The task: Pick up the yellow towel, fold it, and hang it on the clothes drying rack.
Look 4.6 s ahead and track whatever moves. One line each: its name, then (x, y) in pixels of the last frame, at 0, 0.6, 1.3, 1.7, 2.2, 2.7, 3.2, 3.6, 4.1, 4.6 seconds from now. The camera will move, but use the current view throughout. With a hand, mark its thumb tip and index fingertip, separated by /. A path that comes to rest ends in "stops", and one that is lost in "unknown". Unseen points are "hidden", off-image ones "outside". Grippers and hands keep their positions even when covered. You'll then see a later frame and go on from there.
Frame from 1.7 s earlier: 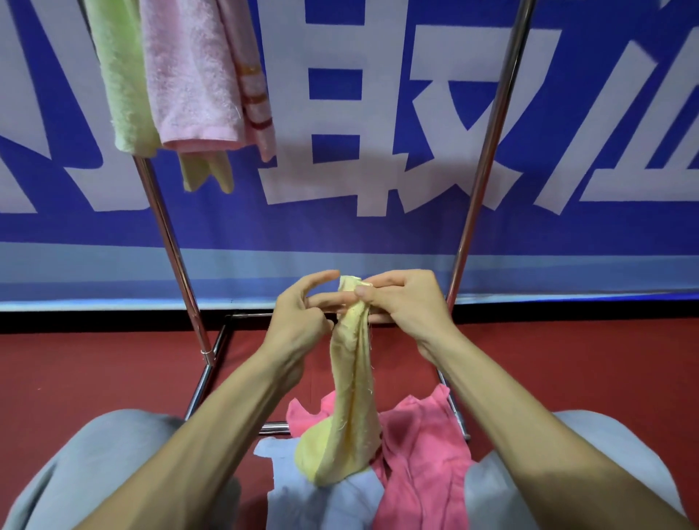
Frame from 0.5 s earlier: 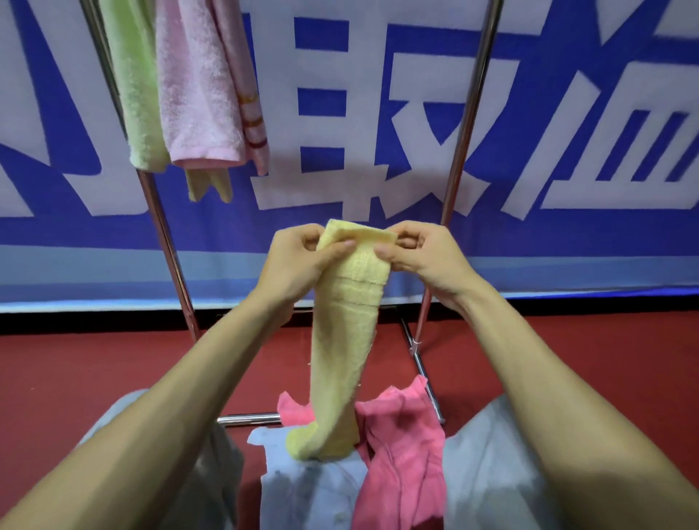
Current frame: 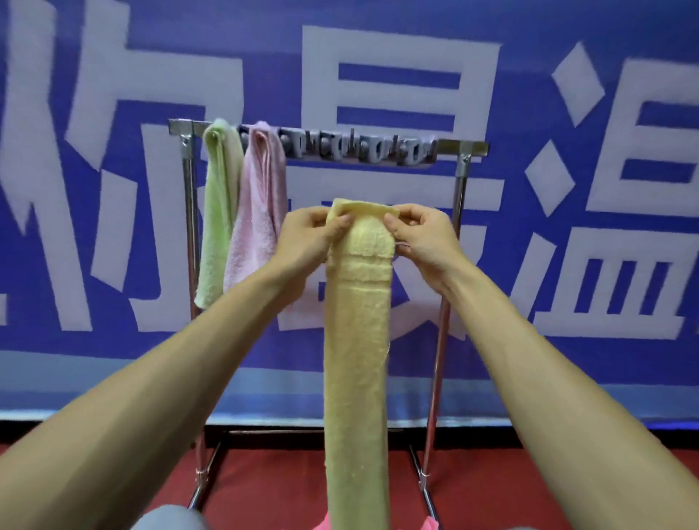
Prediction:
yellow towel: (357, 393) (351, 348) (335, 429) (336, 486) (343, 487) (353, 484) (324, 469) (322, 464) (356, 456) (340, 457)
left hand: (351, 215)/(357, 225) (354, 144)/(357, 162) (332, 275)/(334, 287) (311, 365)/(312, 372) (339, 414)/(343, 417) (345, 428)/(355, 428) (306, 398)/(305, 404) (304, 405)/(303, 407) (349, 431)/(347, 433) (338, 407)/(344, 405)
right hand: (383, 216)/(380, 216) (389, 144)/(393, 140) (353, 338)/(347, 345) (352, 404)/(351, 412) (361, 393)/(354, 404) (376, 392)/(368, 405) (341, 421)/(333, 436) (336, 432)/(339, 427) (365, 393)/(365, 384) (367, 395)/(358, 398)

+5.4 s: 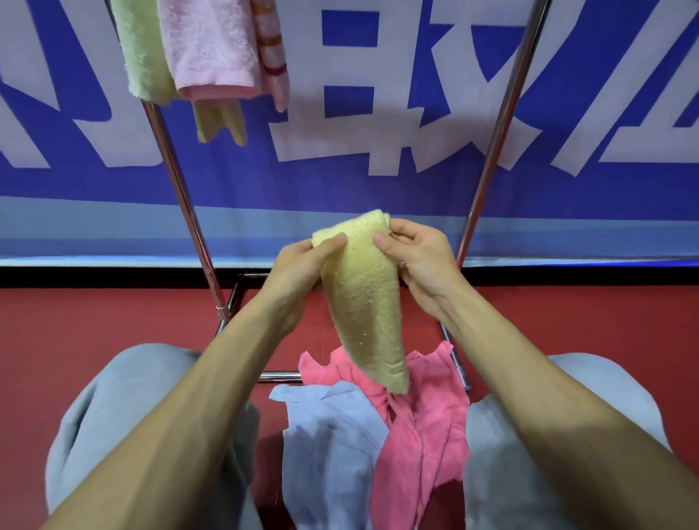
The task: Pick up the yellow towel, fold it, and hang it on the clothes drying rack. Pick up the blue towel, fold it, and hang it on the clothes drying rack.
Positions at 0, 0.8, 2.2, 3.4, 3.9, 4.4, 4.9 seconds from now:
yellow towel: (364, 290) (380, 293) outside outside outside stops
left hand: (346, 239)/(353, 246) (390, 210)/(401, 216) outside outside outside (359, 219)/(363, 218) (345, 361)/(350, 359)
right hand: (373, 240)/(370, 226) (425, 217)/(426, 231) outside outside outside (431, 210)/(421, 207) (398, 350)/(392, 353)

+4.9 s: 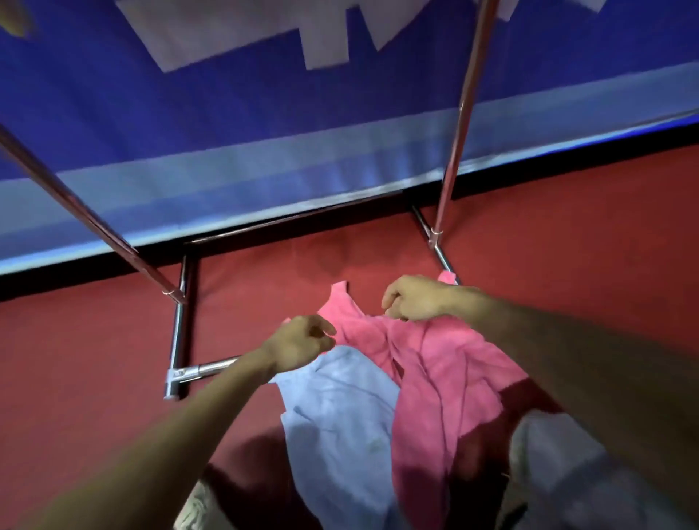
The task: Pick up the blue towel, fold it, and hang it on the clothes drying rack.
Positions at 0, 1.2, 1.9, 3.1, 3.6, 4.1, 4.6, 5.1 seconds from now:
light blue towel: (341, 437) (341, 437) (346, 472) (173, 464) (263, 441) (222, 511) (239, 526) outside
left hand: (329, 342)/(336, 335) (305, 314)/(310, 324) (323, 403)/(331, 392) (174, 200)/(185, 221) (68, 174)/(65, 156) (155, 183)/(152, 174) (208, 185)/(221, 200) (278, 221)/(290, 224)
right hand: (394, 312)/(387, 315) (333, 327)/(335, 312) (352, 385)/(338, 374) (356, 158)/(373, 172) (405, 170)/(422, 179) (355, 196)/(352, 192) (338, 234)/(338, 230) (274, 218)/(285, 221)

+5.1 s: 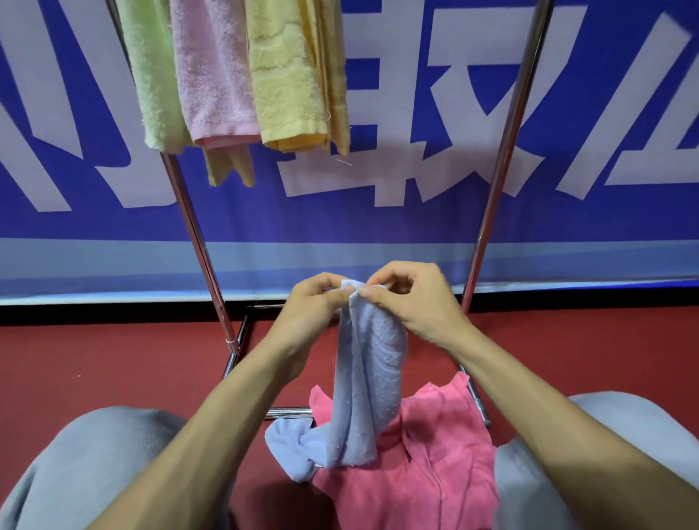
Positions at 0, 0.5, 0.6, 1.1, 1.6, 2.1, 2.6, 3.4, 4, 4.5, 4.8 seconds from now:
light blue towel: (360, 382) (360, 378) (355, 374) (321, 361) (322, 358) (331, 349) (333, 293) (368, 323) (361, 412) (365, 351) (368, 366)
left hand: (358, 292)/(362, 295) (354, 290)/(358, 290) (345, 282)/(354, 282) (302, 255)/(310, 256) (291, 253)/(299, 250) (296, 242)/(301, 244) (261, 108)/(275, 84) (224, 4)/(236, 13) (318, 274)/(313, 280) (327, 257)/(328, 259) (359, 267)/(361, 267)
right hand: (358, 290)/(365, 292) (361, 288)/(367, 289) (359, 292)/(368, 290) (368, 319)/(361, 283) (381, 304)/(398, 312) (404, 266)/(419, 265) (414, 119)/(415, 110) outside (408, 267)/(406, 283) (397, 253)/(396, 261) (371, 265)/(374, 282)

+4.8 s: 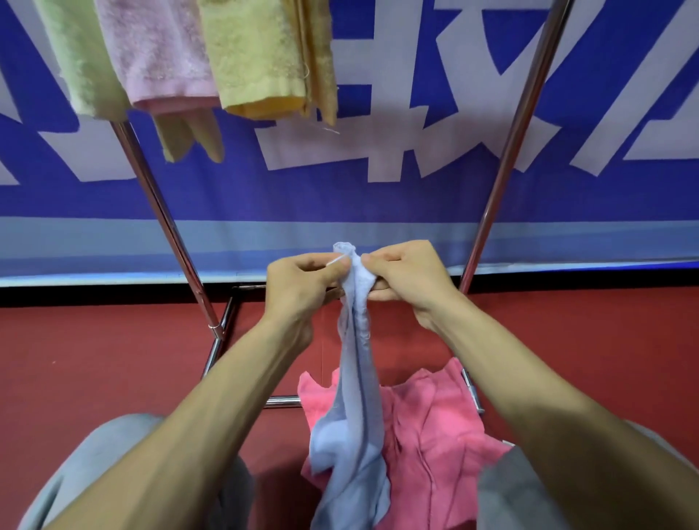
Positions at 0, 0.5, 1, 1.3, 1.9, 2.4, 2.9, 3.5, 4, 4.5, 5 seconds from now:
light blue towel: (356, 399) (352, 412) (346, 411) (340, 421) (352, 297) (399, 180) (377, 275) (342, 362) (374, 374) (393, 387) (348, 397)
left hand: (348, 263)/(350, 263) (336, 300)/(328, 241) (325, 308)/(301, 229) (338, 306)/(326, 311) outside unknown
right hand: (363, 259)/(366, 278) (352, 257)/(351, 275) (359, 286)/(346, 291) (361, 271)/(346, 278) outside unknown

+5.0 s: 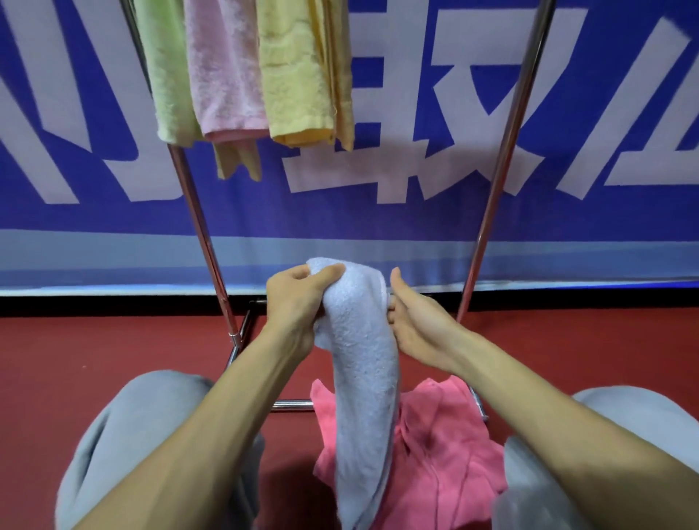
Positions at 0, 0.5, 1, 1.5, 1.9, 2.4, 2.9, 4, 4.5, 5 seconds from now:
light blue towel: (363, 366) (352, 354) (396, 315) (388, 332) (404, 338) (399, 351) (393, 276) outside outside outside
left hand: (342, 269)/(339, 277) (307, 267)/(296, 276) (346, 260)/(355, 270) (394, 299)/(384, 308) (396, 301)/(402, 309) (393, 298)/(394, 303) (411, 150)/(413, 172) outside outside outside
right hand: (387, 273)/(351, 300) (365, 317)/(362, 313) (391, 254)/(390, 234) (404, 262)/(401, 233) (420, 275)/(416, 253) (441, 293)/(439, 279) (416, 173)/(395, 194) outside outside outside

